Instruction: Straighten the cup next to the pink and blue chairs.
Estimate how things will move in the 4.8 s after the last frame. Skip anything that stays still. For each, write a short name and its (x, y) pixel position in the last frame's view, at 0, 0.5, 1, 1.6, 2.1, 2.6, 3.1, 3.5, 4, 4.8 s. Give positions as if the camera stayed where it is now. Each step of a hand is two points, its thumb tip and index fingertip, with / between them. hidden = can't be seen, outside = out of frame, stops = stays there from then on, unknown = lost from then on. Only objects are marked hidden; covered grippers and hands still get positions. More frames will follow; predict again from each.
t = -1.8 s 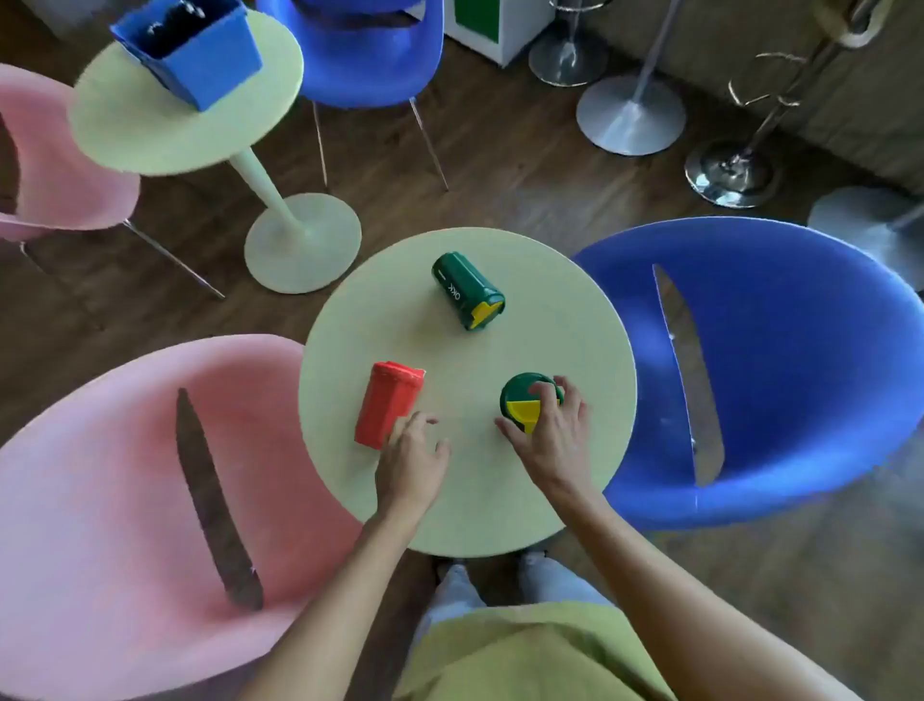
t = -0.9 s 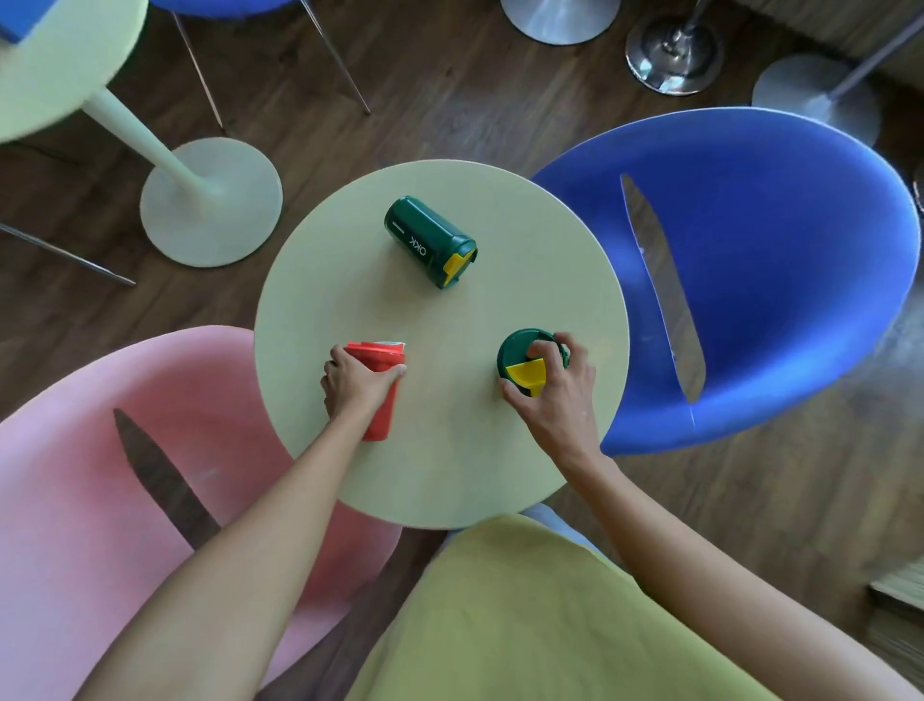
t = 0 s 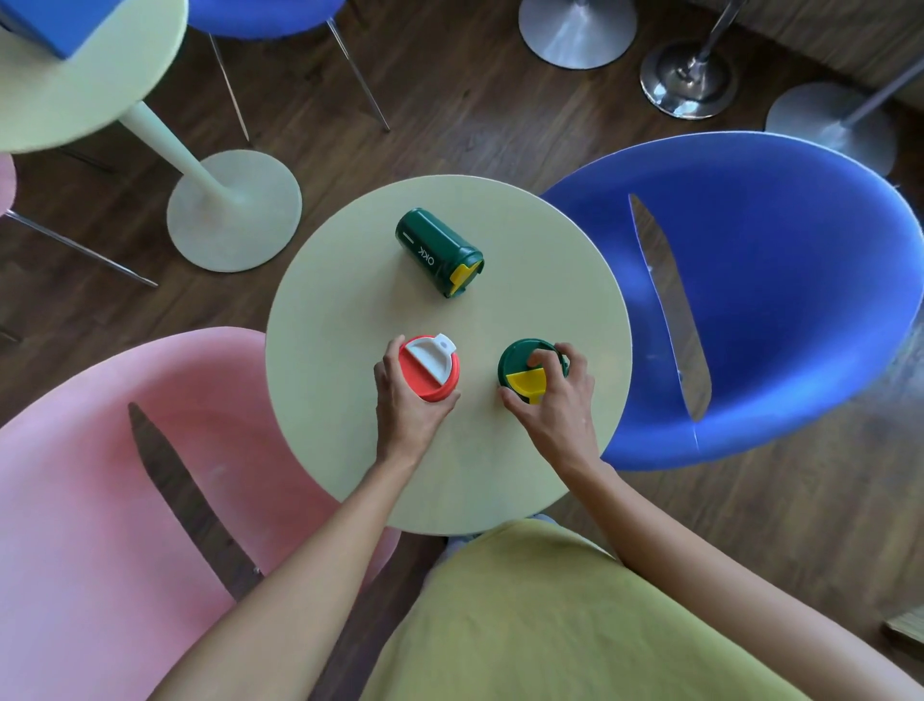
red cup with white lid flap: (429, 369) (431, 386) (431, 374) (441, 382) (445, 384) (427, 367) (417, 356) stops
green cup with yellow lid flap: (531, 370) (531, 369) (532, 370) (532, 371) (530, 371) (498, 357) (482, 346) stops
left hand: (459, 393)/(403, 340) (441, 423)/(426, 336) (459, 394)/(413, 337) (452, 420)/(425, 355) (442, 423)/(444, 347) (443, 401)/(408, 335) (442, 384)/(393, 329) (439, 385)/(394, 327) (439, 386)/(397, 326) (439, 392)/(394, 330)
right hand: (505, 390)/(529, 359) (506, 390)/(530, 360) (505, 390)/(529, 358) (506, 390)/(529, 360) (518, 410)/(528, 363) (488, 398)/(498, 353) (471, 383)/(482, 339) stops

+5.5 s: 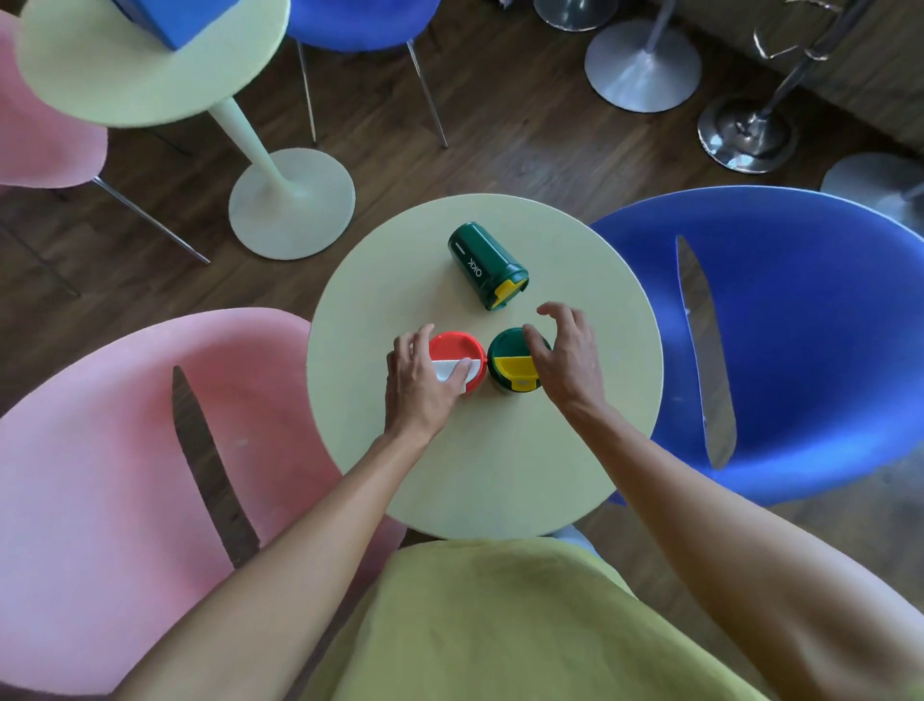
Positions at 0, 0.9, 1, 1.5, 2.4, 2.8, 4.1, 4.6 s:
green cup with yellow lid flap: (488, 266) (482, 258) (481, 259) (489, 282) (487, 297) (487, 300) (491, 303) (499, 311)
left hand: (468, 361)/(429, 326) (465, 373)/(441, 359) (466, 373)/(441, 359) (471, 368)/(441, 356) (468, 371)/(440, 355) (467, 371)/(440, 355) (461, 362)/(439, 347) (590, 326)/(586, 300)
right hand: (530, 325)/(540, 310) (489, 302)/(489, 259) (486, 304)/(488, 260) (470, 287)/(489, 260) (471, 286)/(489, 276) (481, 283)/(487, 277) (506, 297)/(508, 286) (685, 321)/(676, 307)

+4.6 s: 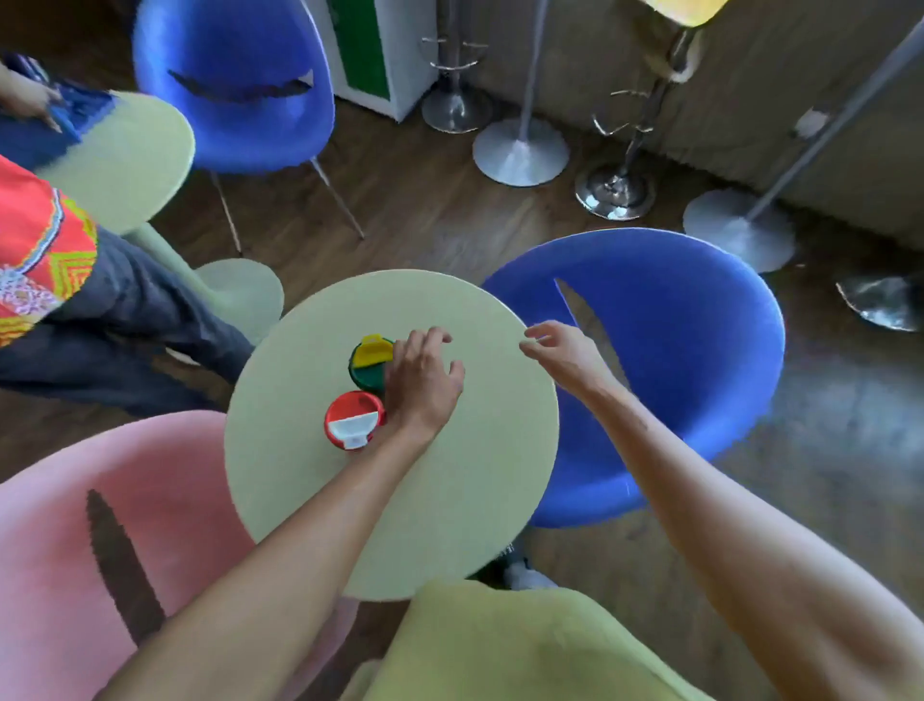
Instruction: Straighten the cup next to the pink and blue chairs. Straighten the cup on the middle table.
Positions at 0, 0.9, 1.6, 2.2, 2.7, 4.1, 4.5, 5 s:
left hand: (452, 362)/(446, 342) outside outside outside outside outside outside outside
right hand: (525, 343)/(523, 334) outside outside outside outside outside outside outside

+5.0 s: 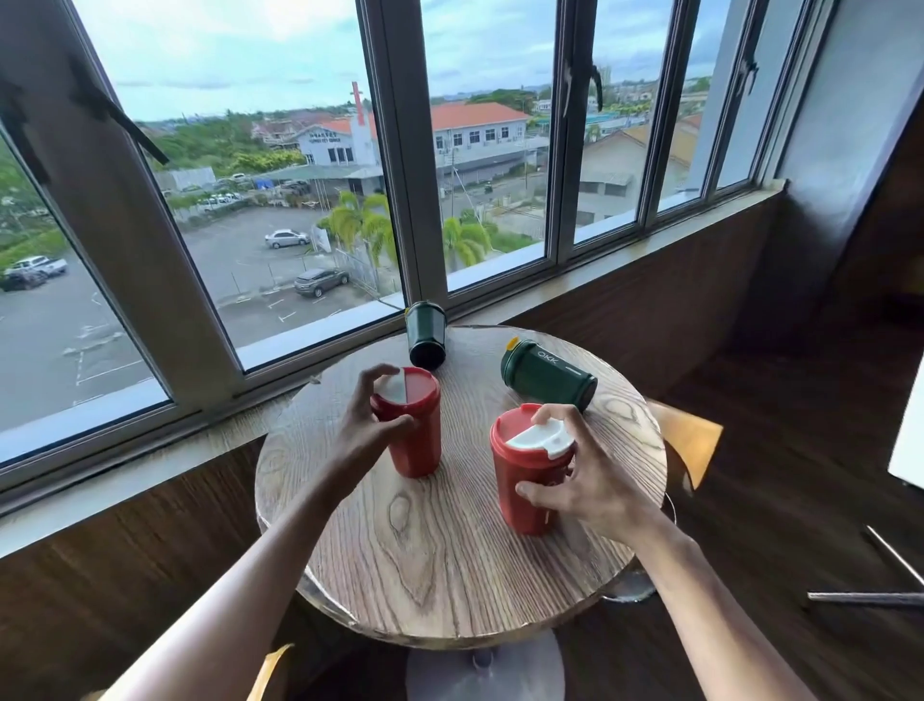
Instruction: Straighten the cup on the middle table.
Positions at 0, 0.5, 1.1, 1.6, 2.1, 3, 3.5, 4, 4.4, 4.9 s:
red cup with white lid flap: (531, 470) (491, 439) (482, 427) stops
green cup with yellow lid flap: (549, 374) (549, 374) (549, 374) (549, 374) (549, 374) (549, 374) (544, 381) (516, 361) (478, 359) (464, 364)
left hand: (416, 428)/(401, 377) (439, 425)/(403, 385) (434, 422)/(400, 392) (441, 420)/(393, 390) (442, 423)/(394, 390) (493, 378)/(480, 385) (494, 376)/(479, 386) (460, 377)/(417, 368) (455, 378)/(414, 378) (456, 378)/(413, 377)
right hand: (518, 487)/(535, 424) (468, 451)/(499, 393) (454, 438)/(490, 382) (452, 437)/(489, 383) (455, 441)/(488, 384) (526, 358)/(530, 347) (512, 387)/(512, 342) (483, 376)/(479, 326) (473, 378)/(463, 330) (470, 396)/(449, 349)

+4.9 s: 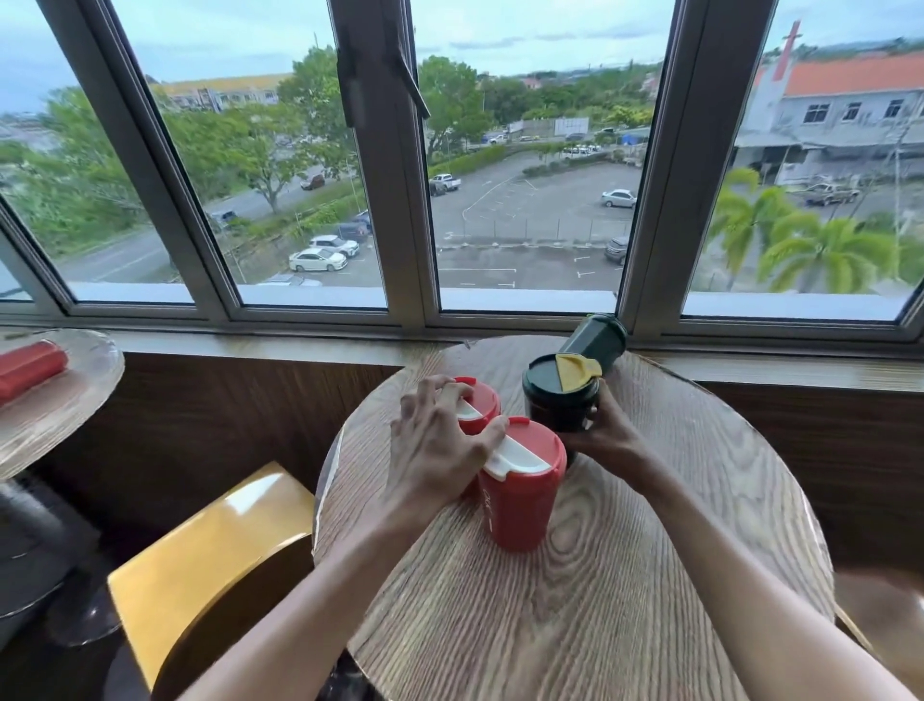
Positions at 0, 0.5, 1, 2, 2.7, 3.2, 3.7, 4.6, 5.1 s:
green cup with yellow lid flap: (559, 406) (537, 404) (531, 402) (546, 404) stops
green cup with yellow lid flap: (593, 345) (593, 345) (593, 345) (593, 345) (584, 352) (583, 361) (597, 375) stops
left hand: (505, 417)/(473, 389) (506, 415)/(474, 386) (506, 415)/(472, 386) (549, 380)/(525, 356) (507, 382)/(514, 370) (530, 410)/(494, 384) stops
right hand: (547, 445)/(566, 380) (535, 445)/(538, 386) (529, 446)/(527, 383) (603, 357)/(626, 348) (574, 332)/(618, 324) (567, 366)/(595, 326) (577, 392)/(612, 317) (603, 394)/(553, 331) (597, 392)/(564, 318)

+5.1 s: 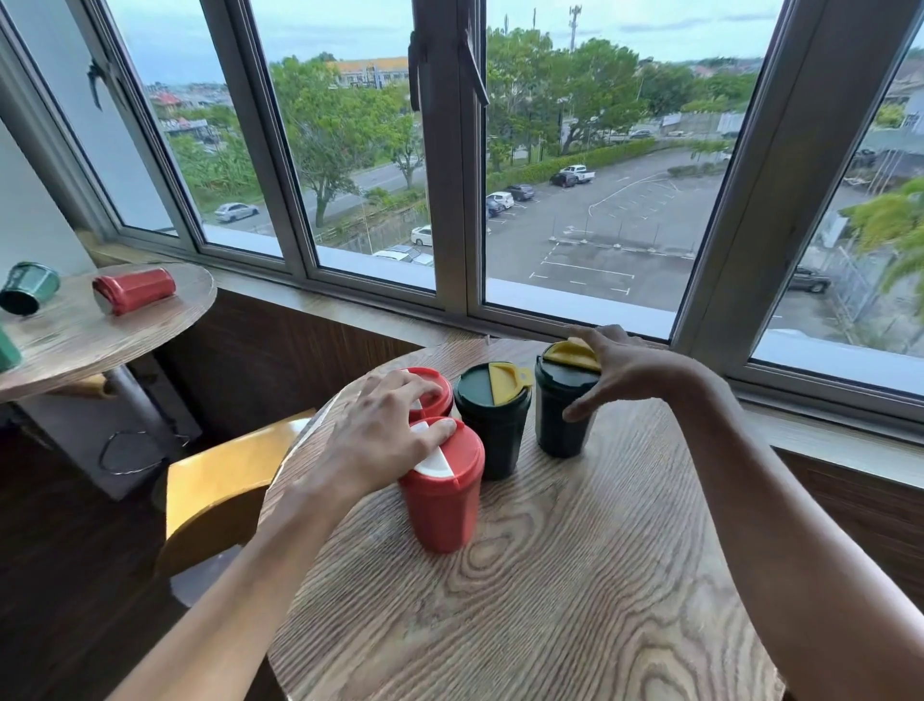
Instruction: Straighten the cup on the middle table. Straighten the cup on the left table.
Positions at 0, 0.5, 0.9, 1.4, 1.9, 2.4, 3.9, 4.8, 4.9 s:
green cup with yellow lid flap: (567, 400) (562, 401) (581, 400) (539, 470) (524, 474) (530, 476) (501, 469) hidden hidden
left hand: (456, 416)/(440, 378) (455, 415)/(440, 378) (454, 416)/(439, 379) (456, 423)/(441, 382) (454, 424)/(441, 380) (455, 426)/(440, 381) (133, 423)/(136, 399) outside outside
right hand: (564, 416)/(562, 332) (561, 422)/(560, 343) (578, 423)/(597, 353) (538, 500)/(551, 405) (526, 509)/(535, 411) (530, 511)/(536, 411) (172, 400)/(176, 371) outside outside

